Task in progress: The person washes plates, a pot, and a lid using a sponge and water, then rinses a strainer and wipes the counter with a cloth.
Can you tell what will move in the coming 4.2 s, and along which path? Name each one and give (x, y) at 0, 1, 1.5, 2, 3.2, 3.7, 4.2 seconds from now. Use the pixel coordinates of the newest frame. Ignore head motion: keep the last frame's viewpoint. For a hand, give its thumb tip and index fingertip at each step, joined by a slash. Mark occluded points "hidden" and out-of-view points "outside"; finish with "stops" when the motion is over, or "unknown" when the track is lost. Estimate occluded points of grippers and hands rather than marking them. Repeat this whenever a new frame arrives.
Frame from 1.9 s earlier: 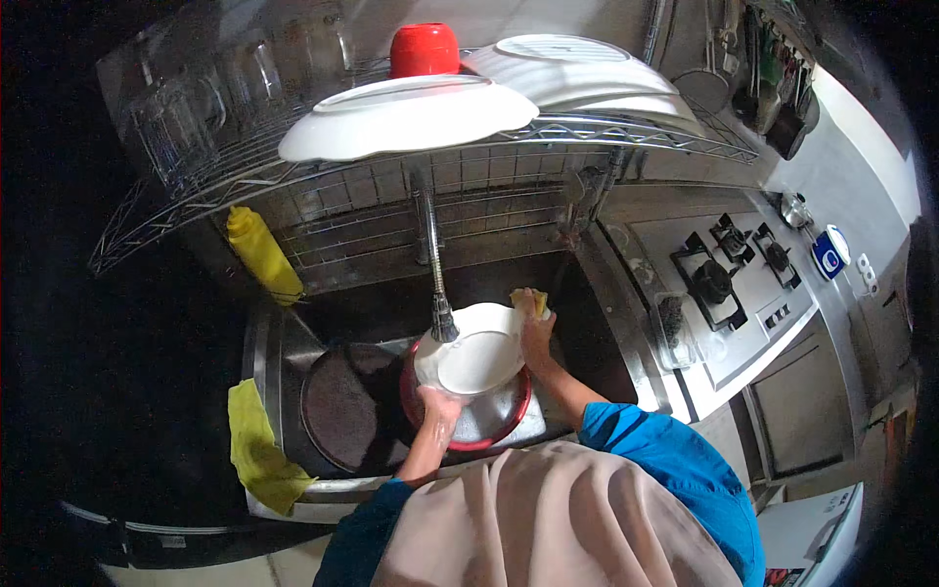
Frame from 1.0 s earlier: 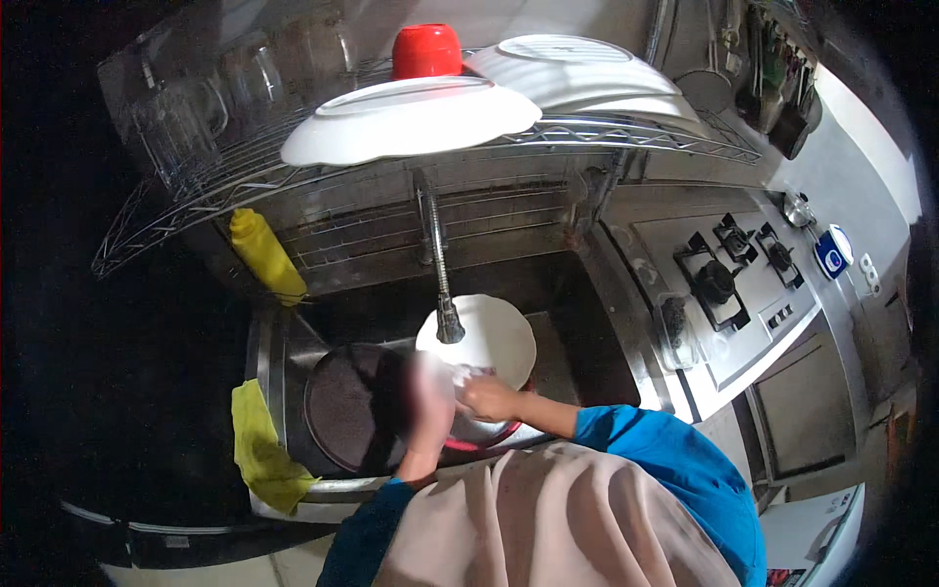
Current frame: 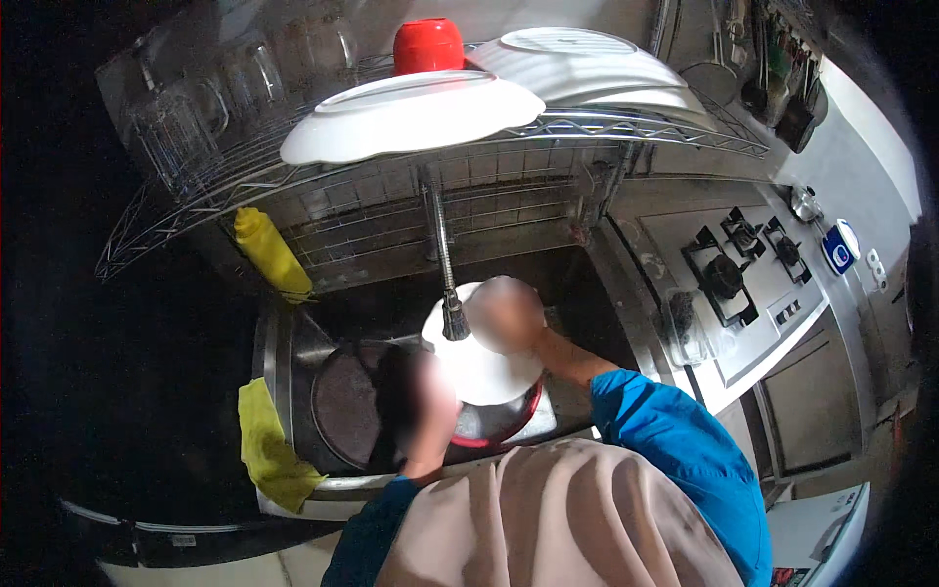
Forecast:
round white plate: (478, 349) (572, 297) (642, 261) stops
soapy yellow sponge: (500, 304) (620, 317) (652, 301) (667, 296) (656, 312) (493, 319) (450, 387)
translucent blue plate: hidden hidden hidden hidden (473, 389) (458, 377) (453, 358)
left hand: (429, 349)/(448, 337) (468, 345)/(461, 357) (457, 403)/(447, 394) (482, 399)/(474, 392) (469, 390)/(467, 387) (409, 354)/(415, 366) (391, 359)/(413, 355)
right hand: (487, 313)/(483, 301) (602, 315)/(595, 310) (653, 287)/(648, 279) (676, 282)/(669, 286) (637, 313)/(654, 306) (477, 321)/(479, 321) (456, 404)/(444, 382)

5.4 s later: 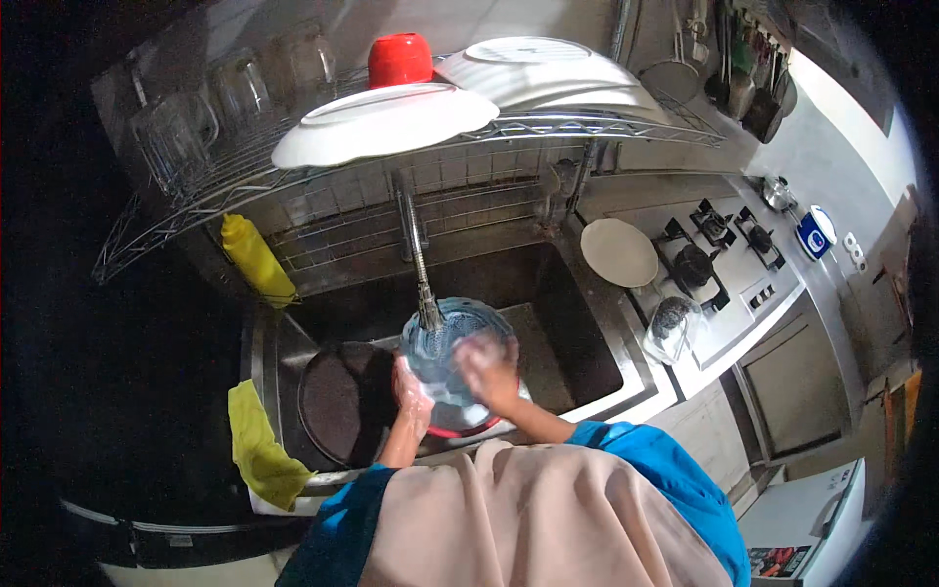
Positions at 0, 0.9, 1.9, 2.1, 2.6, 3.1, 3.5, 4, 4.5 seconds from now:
soapy yellow sponge: (475, 351) (503, 305) (441, 364) (477, 334) (431, 338) (445, 328) (489, 346) (486, 339) (472, 378)
translucent blue plate: (456, 349) (469, 346) (447, 346) (453, 346) (476, 345) (485, 353) (448, 342) stops
left hand: (399, 352)/(417, 343) (423, 353)/(440, 346) (406, 356)/(423, 345) (403, 351)/(426, 336) (409, 352)/(429, 338) (417, 352)/(435, 337) (404, 348)/(427, 332) (408, 348)/(427, 335) (406, 356)/(422, 341)
right hand: (467, 368)/(463, 351) (489, 320)/(488, 304) (450, 370)/(435, 360) (474, 323)/(467, 312) (429, 366)/(420, 335) (440, 349)/(431, 327) (472, 355)/(471, 339) (478, 364)/(460, 348) (468, 392)/(462, 376)

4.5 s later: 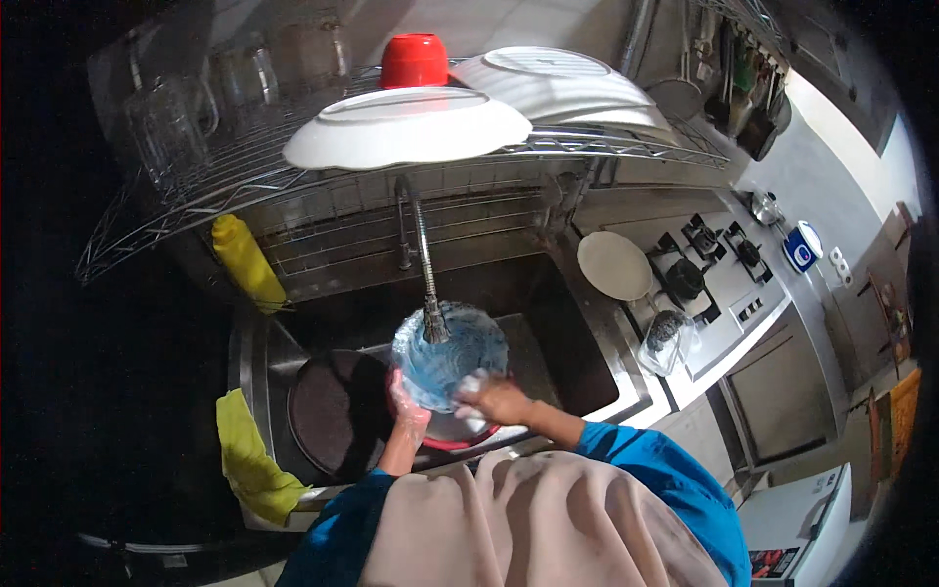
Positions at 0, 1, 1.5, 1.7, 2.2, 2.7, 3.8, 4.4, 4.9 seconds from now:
soapy yellow sponge: (472, 389) (646, 322) (624, 304) (640, 313) (633, 318) (624, 326) (468, 329) (474, 330) (479, 338)
translucent blue plate: (449, 355) (630, 280) (612, 268) (626, 272) (619, 261) stops
bunch of metal spoons and cutlery: hidden hidden hidden hidden hidden hidden (450, 383) (463, 372) (467, 362)
left hand: (404, 366)/(421, 350) (444, 384)/(438, 390) (450, 390)/(443, 394) (458, 391)/(451, 394) (461, 391)/(457, 394) (462, 382)/(468, 384) (452, 352)/(453, 361) (472, 371)/(470, 369) (466, 376)/(462, 369)
right hand: (468, 404)/(461, 386) (622, 314)/(627, 309) (618, 298)/(625, 300) (634, 296)/(637, 304) (632, 315)/(634, 313) (624, 324)/(627, 322) (468, 318)/(455, 319) (471, 322)/(464, 323) (479, 317)/(475, 324)

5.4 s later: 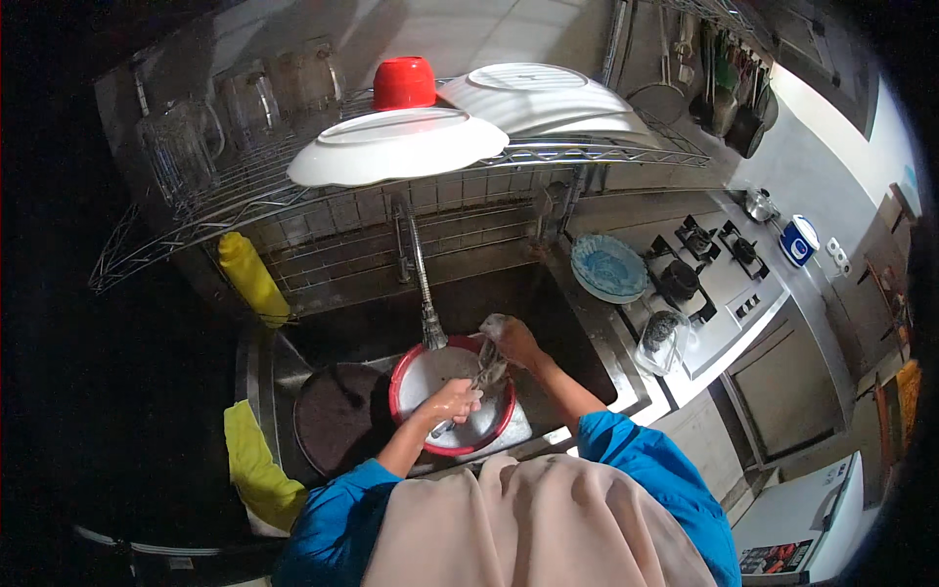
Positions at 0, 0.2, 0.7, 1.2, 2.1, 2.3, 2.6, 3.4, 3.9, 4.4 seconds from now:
soapy yellow sponge: (494, 329) (477, 345) (465, 341) (469, 334) (486, 314) (474, 324) (479, 313) (441, 374) (566, 346) (608, 305)
bunch of metal spoons and cutlery: (472, 384) (462, 398) (461, 393) (460, 383) (472, 375) (459, 378) (469, 367) (419, 364) (551, 322) (605, 286)
left hand: (479, 390)/(477, 397) (478, 378)/(477, 385) (474, 372)/(479, 368) (473, 361)/(474, 366) (485, 373)/(484, 376) (473, 362)/(469, 369) (478, 362)/(482, 370) (402, 336)/(402, 328) (416, 359)/(421, 360) (439, 402)/(438, 400)
right hand: (488, 339)/(480, 331) (471, 350)/(468, 345) (451, 350)/(463, 341) (453, 332)/(462, 337) (473, 307)/(475, 315) (461, 325)/(466, 324) (474, 310)/(477, 306) (439, 383)/(441, 388) (561, 344)/(555, 341) (615, 294)/(613, 297)

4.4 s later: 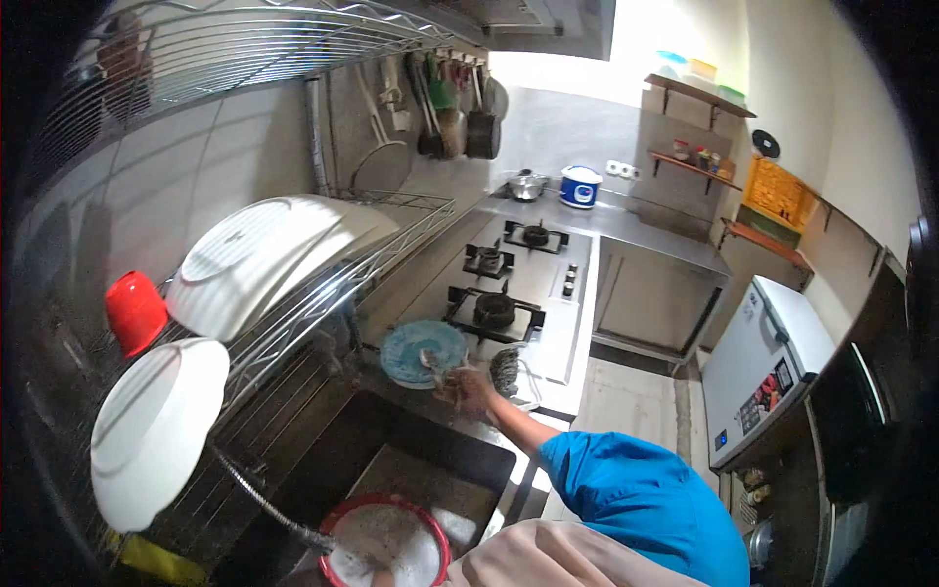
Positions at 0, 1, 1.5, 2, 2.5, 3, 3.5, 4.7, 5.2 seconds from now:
soapy yellow sponge: (450, 384) (456, 412) (473, 415) (461, 443) (398, 513) (343, 455) (351, 504) (336, 560) (347, 495)
bunch of metal spoons and cutlery: (436, 370) (435, 357) stops
large round dark brown tray: outside outside outside outside outside (340, 570) (360, 528) (360, 532) (349, 533)
left hand: (383, 552)/(381, 550) (364, 572)/(359, 556) outside outside outside outside/(305, 571) (315, 567)/(328, 548) (317, 578)/(327, 557) (315, 574)/(324, 555)
right hand: (450, 370)/(449, 375) (456, 419)/(447, 412) (467, 401)/(465, 406) (452, 425)/(451, 432) (392, 507)/(393, 504) (338, 481)/(333, 462) (378, 531)/(363, 524) (347, 566)/(322, 563) (343, 518)/(335, 492)

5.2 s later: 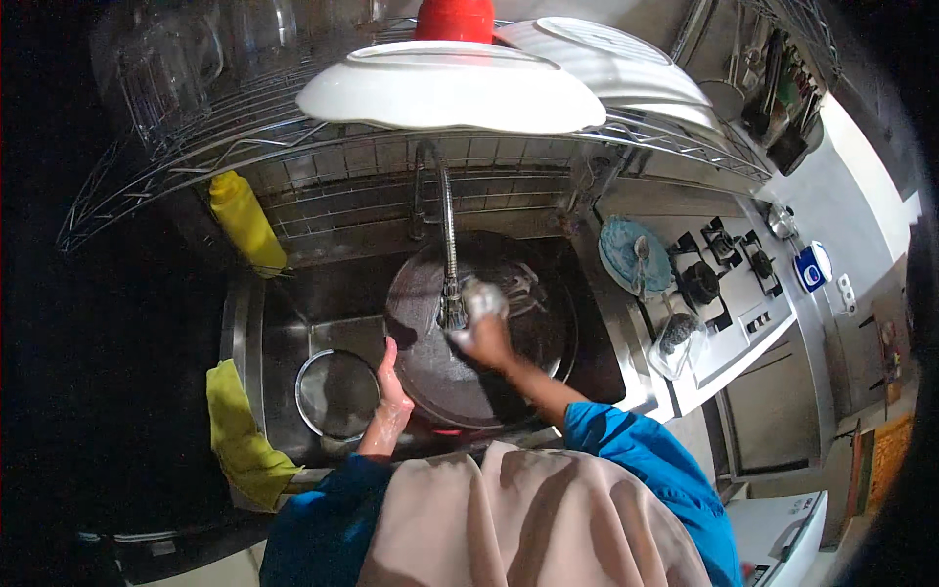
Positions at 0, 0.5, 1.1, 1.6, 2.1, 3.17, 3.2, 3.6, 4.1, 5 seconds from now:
soapy yellow sponge: (483, 301) (525, 267) (532, 323) (497, 306) (459, 364) (537, 272) (542, 261) (450, 379) (461, 318) (430, 351)
large round dark brown tray: (481, 330) (508, 340) (464, 309) (474, 318) (488, 331) (499, 338) (499, 339) (487, 339) (504, 347) (483, 323)
left hand: (389, 338)/(411, 330) (406, 339)/(434, 335) (371, 336)/(397, 320) (382, 337)/(407, 324) (394, 345)/(423, 337) (402, 345)/(426, 336) (406, 345)/(429, 336) (394, 346)/(421, 334) (397, 347)/(424, 338) (386, 338)/(414, 326)
right hand: (460, 316)/(475, 291) (509, 264)/(502, 266) (514, 333)/(517, 326) (476, 318)/(485, 297) (467, 370)/(450, 360) (507, 303)/(499, 292) (517, 283)/(512, 273) (454, 384)/(435, 376) (454, 327)/(448, 314) (436, 382)/(424, 368)

